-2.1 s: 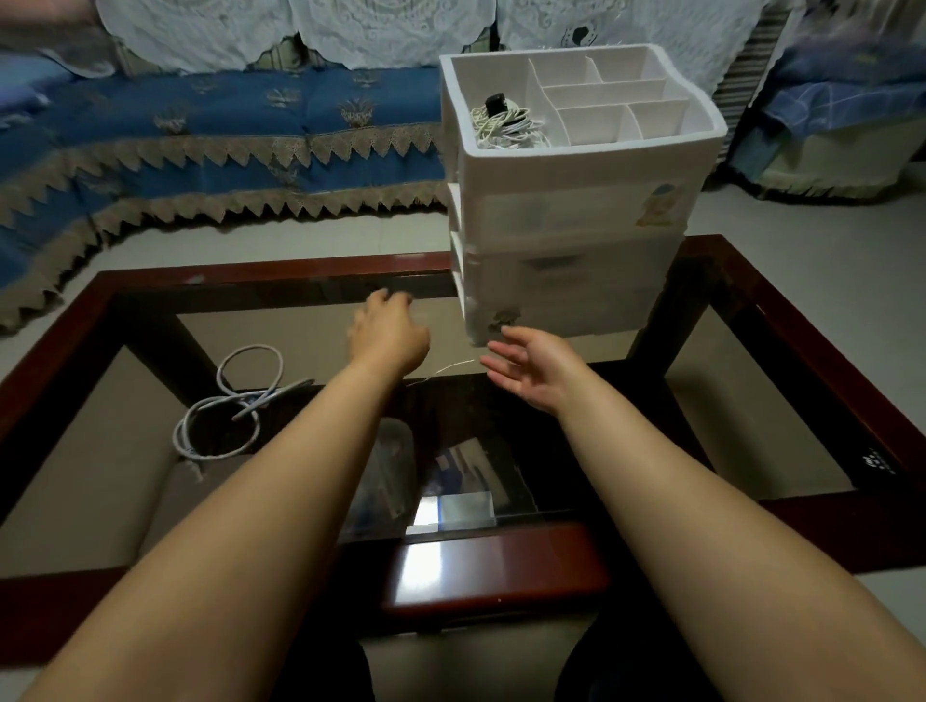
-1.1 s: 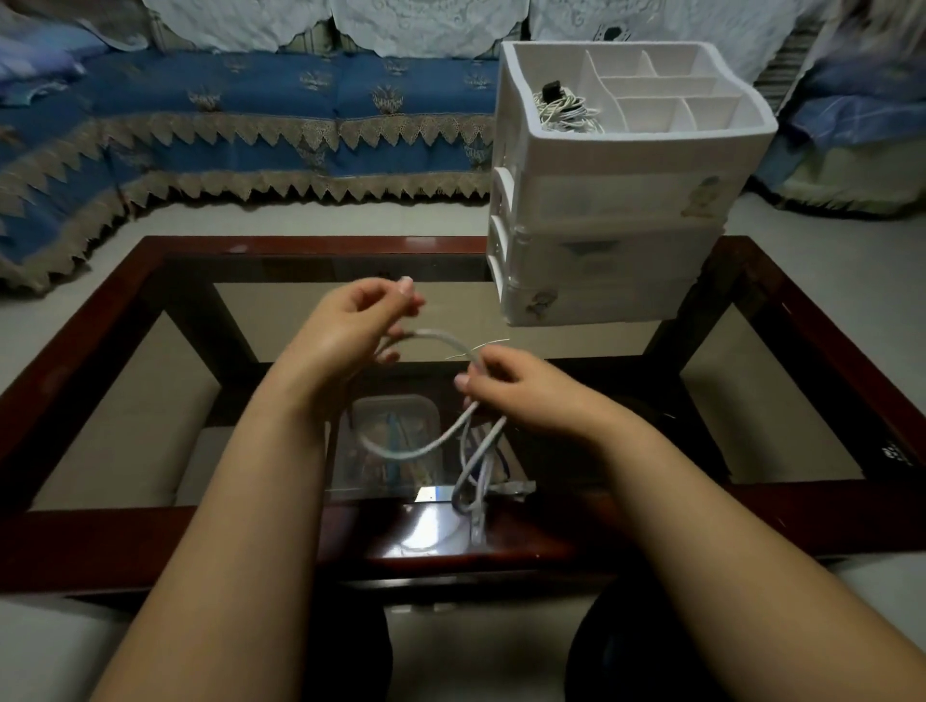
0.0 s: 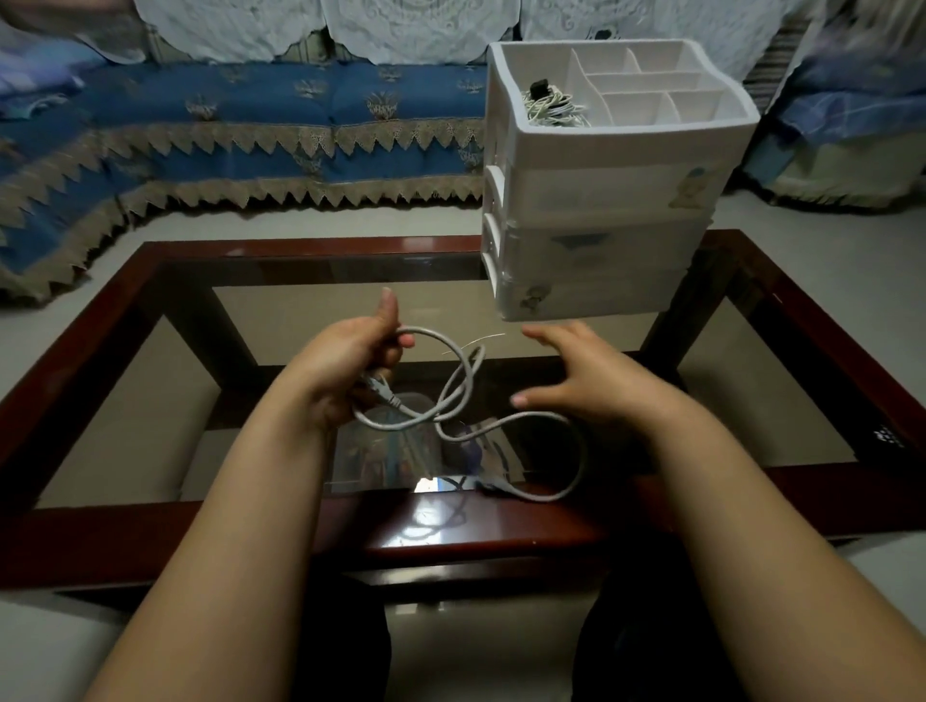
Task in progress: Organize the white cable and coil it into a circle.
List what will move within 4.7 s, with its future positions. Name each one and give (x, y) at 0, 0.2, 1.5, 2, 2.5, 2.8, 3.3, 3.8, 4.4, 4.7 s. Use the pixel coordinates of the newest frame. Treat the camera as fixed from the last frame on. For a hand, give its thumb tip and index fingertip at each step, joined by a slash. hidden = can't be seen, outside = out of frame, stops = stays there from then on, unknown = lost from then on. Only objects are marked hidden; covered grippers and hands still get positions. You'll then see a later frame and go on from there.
white network cable: (456, 408) (439, 421) (509, 445) (498, 417) (458, 396) (482, 394) (479, 408) (501, 370) (483, 408) (493, 402)
left hand: (396, 287)/(413, 343) (402, 288)/(420, 338) (499, 348)/(520, 387) (478, 322)/(516, 338) (416, 284)/(458, 266) (461, 299)/(472, 268) (460, 296)/(477, 300) (491, 342)/(483, 358) (511, 354)/(522, 405) (499, 336)/(524, 380)
right hand: (513, 397)/(513, 335) (466, 352)/(449, 385) (501, 355)/(505, 365) (517, 321)/(505, 336) (489, 366)/(483, 356) (467, 422)/(452, 396) (475, 413)/(457, 405) (488, 433)/(465, 428) (504, 350)/(505, 365) (526, 335)/(531, 356)

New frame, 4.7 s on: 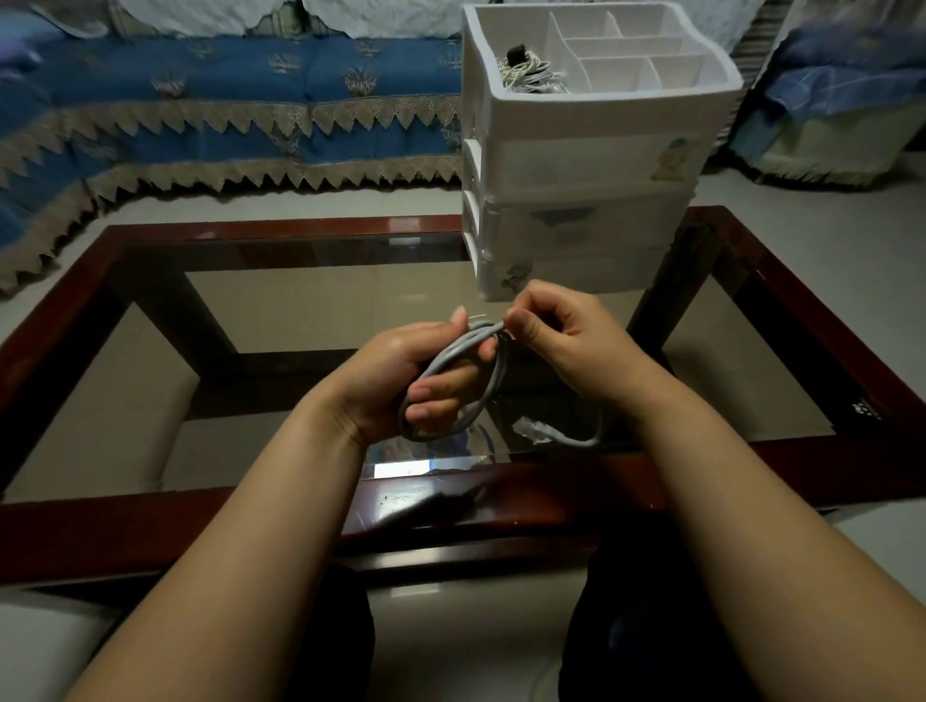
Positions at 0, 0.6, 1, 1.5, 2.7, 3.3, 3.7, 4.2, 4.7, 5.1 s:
white network cable: (460, 379) (465, 366) (503, 377) (470, 346) (457, 354) (467, 371) (447, 351) (408, 340) (427, 348) (455, 391)
thin white zip tie: (476, 316) (476, 316) (476, 316) hidden hidden hidden hidden hidden (452, 261) (421, 306)
left hand: (471, 312)/(497, 357) (426, 284)/(446, 321) (489, 321)/(512, 366) (424, 279)/(434, 317) (395, 274)/(433, 325) (433, 308)/(460, 350) (415, 292)/(429, 324) (376, 281)/(393, 319) (394, 284)/(416, 322) (438, 298)/(455, 343)
right hand: (499, 310)/(506, 333) (547, 293)/(565, 330) (531, 279)/(549, 321) (501, 300)/(491, 292) (450, 304)/(479, 315) (446, 304)/(467, 318) (467, 264)/(436, 298) (452, 337)/(462, 317) (466, 278)/(461, 301) (433, 332)/(440, 352)

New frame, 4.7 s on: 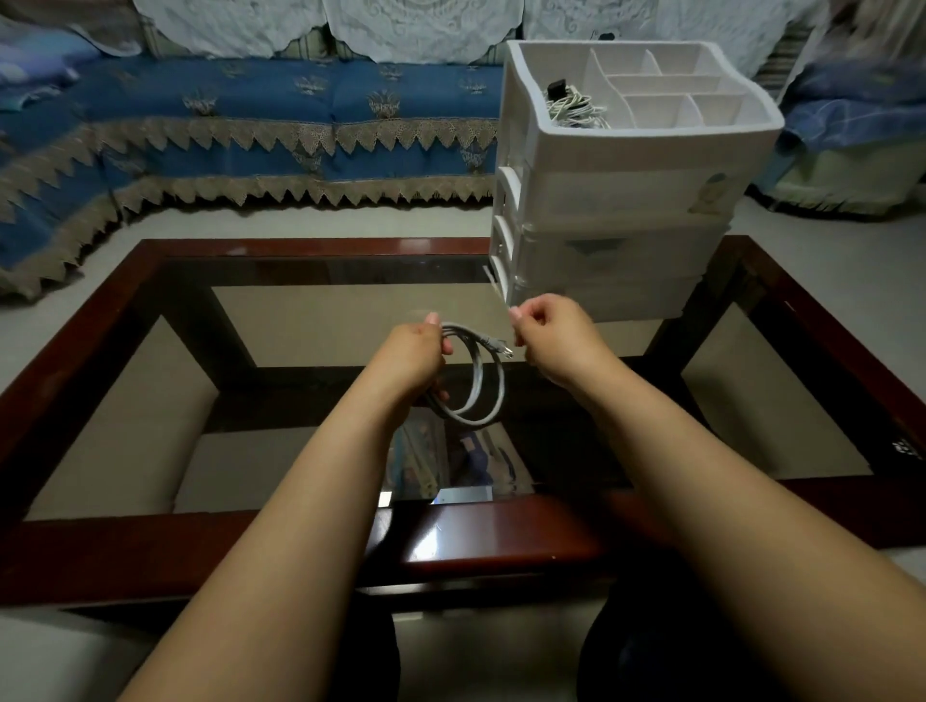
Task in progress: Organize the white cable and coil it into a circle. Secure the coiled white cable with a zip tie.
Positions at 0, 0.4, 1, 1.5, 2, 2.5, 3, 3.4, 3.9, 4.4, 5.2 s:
white network cable: (467, 375) (497, 420) (507, 355) (496, 371) (488, 379) (491, 405) (510, 416) (513, 414) (530, 431) (534, 431) (538, 427)
thin white zip tie: (501, 291) (469, 336) (477, 337) (472, 338) (465, 330) (453, 328) (478, 346) (504, 394) (541, 346) (529, 339) (531, 353)
left hand: (437, 310)/(458, 349) (482, 327)/(498, 371) (455, 305)/(482, 297) (448, 308)/(485, 315) (441, 325)/(479, 335) (465, 327)/(490, 347) (492, 347)/(509, 369) (495, 319)/(480, 343) (535, 352)/(518, 366) (522, 343)/(521, 377) (534, 368)/(538, 344)
right hand: (508, 307)/(503, 329) (476, 360)/(483, 381) (580, 315)/(521, 346) (552, 321)/(521, 335) (514, 320)/(511, 358) (500, 329)/(483, 330) (497, 326)/(500, 370) (507, 317)/(506, 363) (525, 416)/(516, 381) (514, 397)/(516, 369) (521, 394)/(520, 396)

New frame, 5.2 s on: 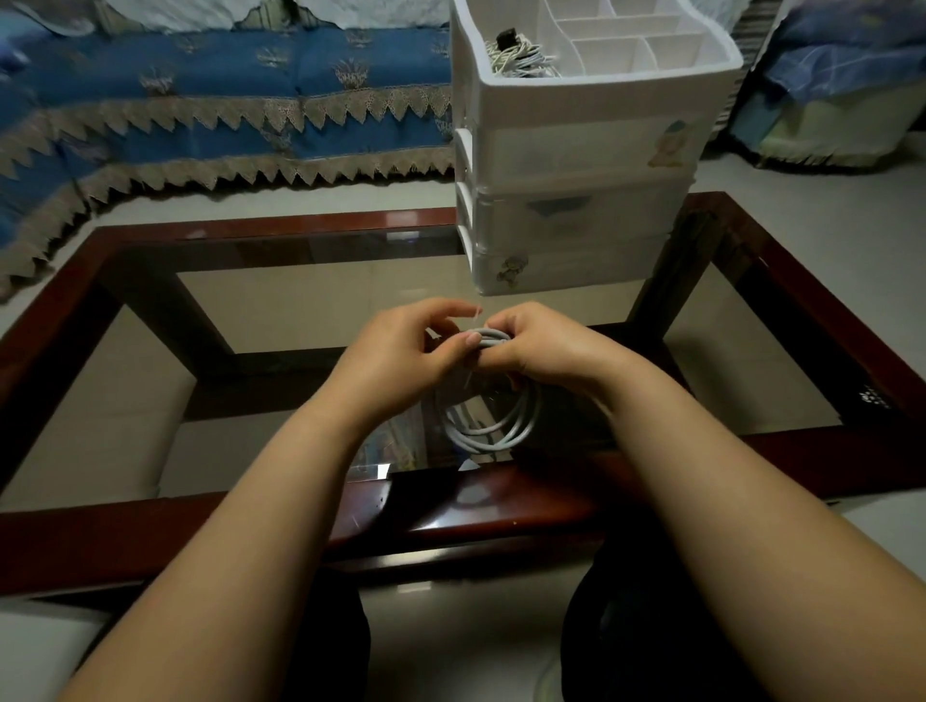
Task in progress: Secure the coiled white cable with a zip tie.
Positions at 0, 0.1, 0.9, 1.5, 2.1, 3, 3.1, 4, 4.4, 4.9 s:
white network cable: (489, 394) (486, 392) (473, 377) (473, 378) (487, 371) (457, 338) (466, 338) (506, 294) (465, 322) (471, 351)
thin white zip tie: (476, 318) (484, 316) (448, 316) (450, 334) (450, 335) hidden hidden (451, 299) (446, 291) (494, 308)
left hand: (480, 334)/(486, 309) (480, 333)/(484, 322) (450, 319)/(464, 320) (454, 349)/(451, 322) (460, 326)/(465, 322) (448, 296)/(447, 286) (444, 296)/(441, 283) (444, 299)/(417, 289) (442, 293)/(417, 299) (489, 312)/(482, 280)
right hand: (472, 361)/(470, 364) (469, 360)/(467, 365) (431, 347)/(465, 320) (443, 374)/(463, 340) (444, 360)/(480, 319) (446, 311)/(449, 299) (445, 305)/(445, 307) (494, 334)/(484, 303) (454, 302)/(444, 323) (492, 289)/(457, 317)

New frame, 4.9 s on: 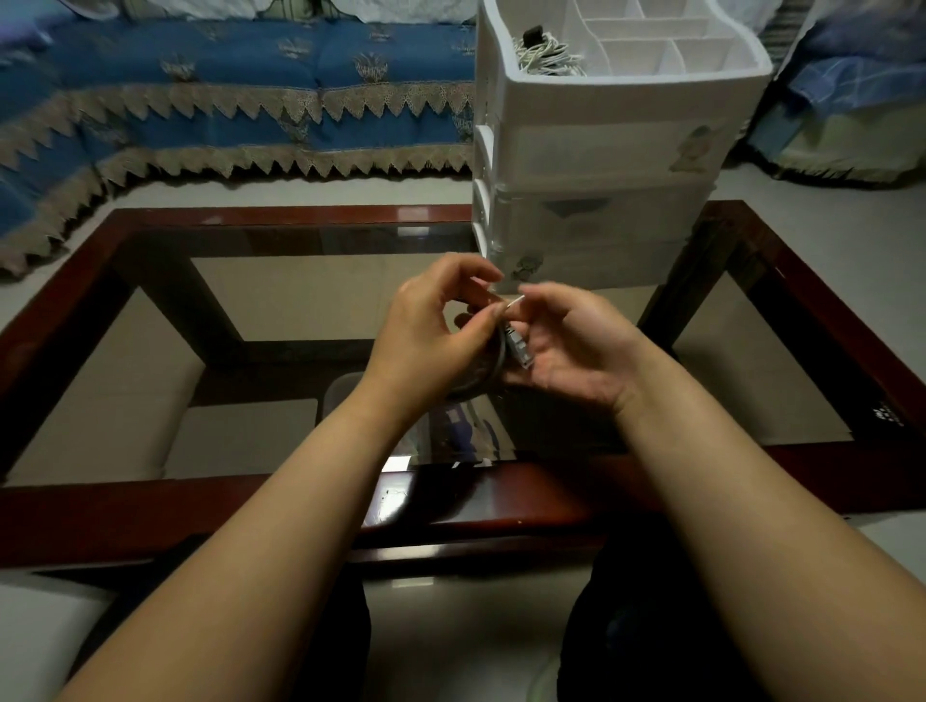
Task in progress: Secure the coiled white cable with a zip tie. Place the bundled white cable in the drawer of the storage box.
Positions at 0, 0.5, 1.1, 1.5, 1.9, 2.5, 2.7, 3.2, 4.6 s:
white network cable: (486, 347) (474, 358) (512, 344) (545, 293) (557, 285) (579, 294) (572, 293) (566, 298) hidden
thin white zip tie: (511, 305) (493, 307) (522, 303) (553, 249) (561, 240) hidden hidden hidden hidden
translucent plastic drawer: (584, 265) (584, 265) (584, 265) (590, 255) (602, 306) (613, 327) (613, 327) (611, 326) (590, 255)
left hand: (506, 309)/(501, 276) (492, 311)/(488, 300) (507, 298)/(494, 322) (541, 242)/(529, 261) (554, 231)/(538, 253) (545, 262)/(537, 273) (560, 278)/(540, 279) (524, 175)/(480, 82) (510, 218)/(493, 118)
right hand: (509, 286)/(473, 313) (489, 313)/(473, 322) (557, 263)/(543, 289) (590, 273)/(591, 265) (623, 298)/(600, 304) (632, 305)/(599, 330) (616, 305)/(598, 326) (598, 320)/(601, 320) (588, 239)/(581, 243)

